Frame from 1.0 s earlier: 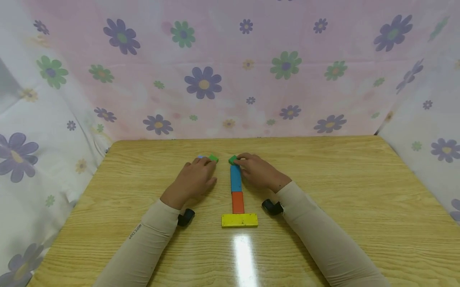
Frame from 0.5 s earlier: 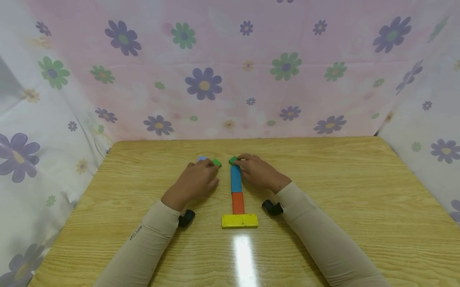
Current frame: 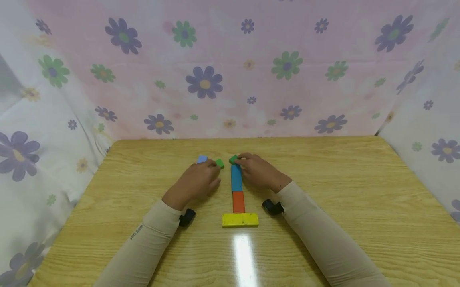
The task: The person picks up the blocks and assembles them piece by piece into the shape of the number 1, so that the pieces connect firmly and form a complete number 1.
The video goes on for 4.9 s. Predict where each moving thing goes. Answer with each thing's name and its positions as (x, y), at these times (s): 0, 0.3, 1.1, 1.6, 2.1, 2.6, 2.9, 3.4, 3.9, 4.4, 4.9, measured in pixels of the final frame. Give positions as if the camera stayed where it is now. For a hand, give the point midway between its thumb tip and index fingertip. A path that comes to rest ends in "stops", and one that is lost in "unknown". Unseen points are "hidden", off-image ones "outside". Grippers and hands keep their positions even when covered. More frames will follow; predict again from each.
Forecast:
left hand: (223, 177) (225, 177) (227, 176) (228, 176) (227, 174) (222, 171) (218, 169) (209, 165) (207, 165) (208, 166) (210, 167)

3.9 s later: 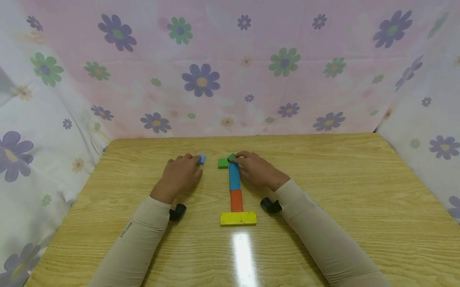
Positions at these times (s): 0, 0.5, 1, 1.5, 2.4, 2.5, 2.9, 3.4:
small light blue block: (201, 159) (201, 160) (204, 162) (207, 163) (212, 166) stops
left hand: (204, 164) (206, 165) (208, 166) (211, 168) (216, 170) stops

